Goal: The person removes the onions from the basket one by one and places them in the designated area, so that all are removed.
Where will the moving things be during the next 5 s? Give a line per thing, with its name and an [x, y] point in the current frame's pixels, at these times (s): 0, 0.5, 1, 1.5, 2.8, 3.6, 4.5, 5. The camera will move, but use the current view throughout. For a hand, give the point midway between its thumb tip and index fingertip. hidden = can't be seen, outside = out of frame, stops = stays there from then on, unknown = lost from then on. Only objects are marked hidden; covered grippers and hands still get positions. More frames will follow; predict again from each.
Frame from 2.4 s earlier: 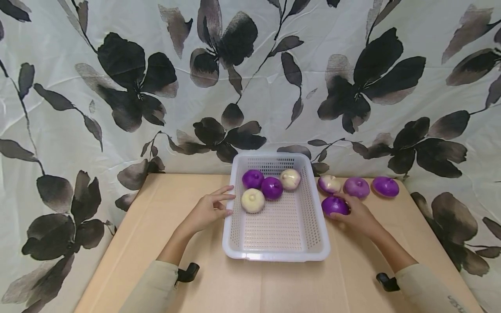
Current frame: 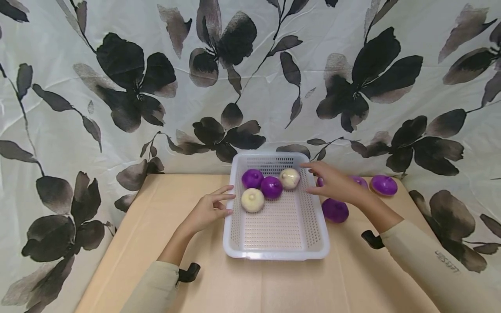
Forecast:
white onion: [252, 200] [252, 200] [252, 200] [252, 200] [252, 206] [257, 200] [295, 189] [329, 185]
right hand: [302, 178] [273, 179] [253, 186] [246, 196] [248, 207] [253, 201] [291, 188] [328, 183]

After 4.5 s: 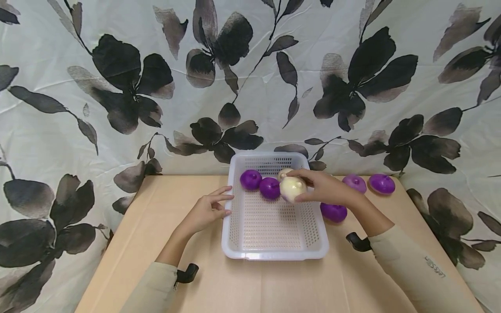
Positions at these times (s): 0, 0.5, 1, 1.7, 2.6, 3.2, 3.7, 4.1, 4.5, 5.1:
white onion: [293, 189] [328, 184] [355, 192] [363, 206] [363, 209] [363, 208] [360, 212] stops
right hand: [289, 188] [326, 182] [354, 189] [365, 202] [365, 204] [365, 205] [361, 188] [334, 174] [301, 169] [270, 176]

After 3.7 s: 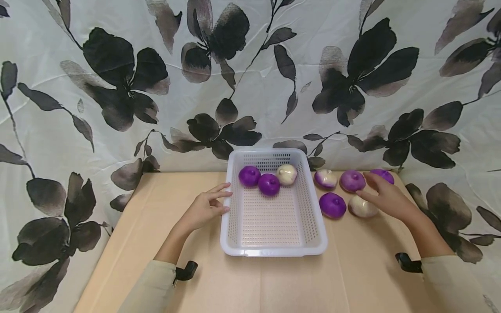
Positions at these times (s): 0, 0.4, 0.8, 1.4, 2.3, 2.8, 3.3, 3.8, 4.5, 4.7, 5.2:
purple onion: [268, 184] [268, 184] [268, 184] [268, 184] [267, 186] [267, 192] [266, 196] [267, 192] [295, 181] [313, 182] [361, 178]
right hand: [360, 184] [333, 170] [300, 165] [268, 172] [261, 185] [262, 194] [260, 197] [260, 193] [290, 177] [309, 176] [358, 173]

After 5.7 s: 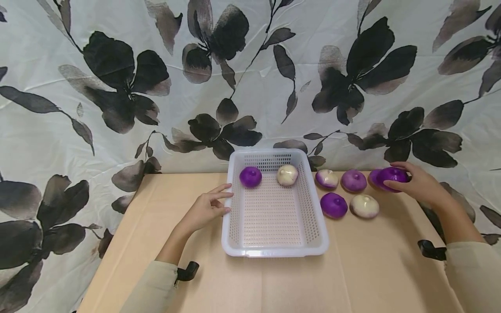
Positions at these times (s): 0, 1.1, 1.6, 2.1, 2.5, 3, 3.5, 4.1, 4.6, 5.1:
purple onion: [393, 179] [397, 202] stops
right hand: [389, 173] [400, 198] [401, 199] [401, 199] [403, 193] [368, 173] [326, 160] [287, 155] [280, 158] [278, 166]

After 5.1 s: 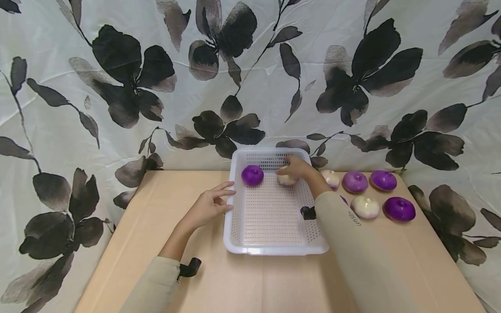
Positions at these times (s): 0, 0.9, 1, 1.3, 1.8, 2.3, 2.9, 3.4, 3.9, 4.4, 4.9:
white onion with purple tinge: [287, 176] [280, 174] [280, 174] [279, 174] [283, 164] [302, 162] [335, 176] [354, 197] [350, 221] [345, 227] [347, 227]
right hand: [280, 165] [275, 174] [274, 174] [273, 173] [276, 165] [295, 162] [329, 177] [348, 200] [345, 224] [342, 231] [344, 229]

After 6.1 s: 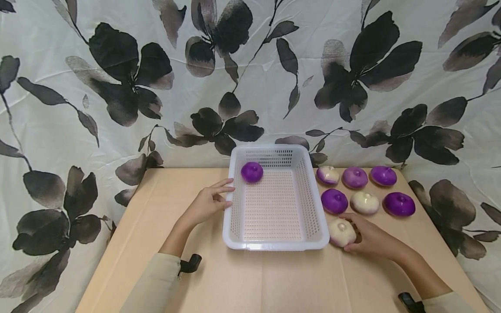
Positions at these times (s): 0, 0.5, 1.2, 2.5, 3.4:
right hand: [342, 233] [342, 232] [341, 196] [263, 161] [251, 169]

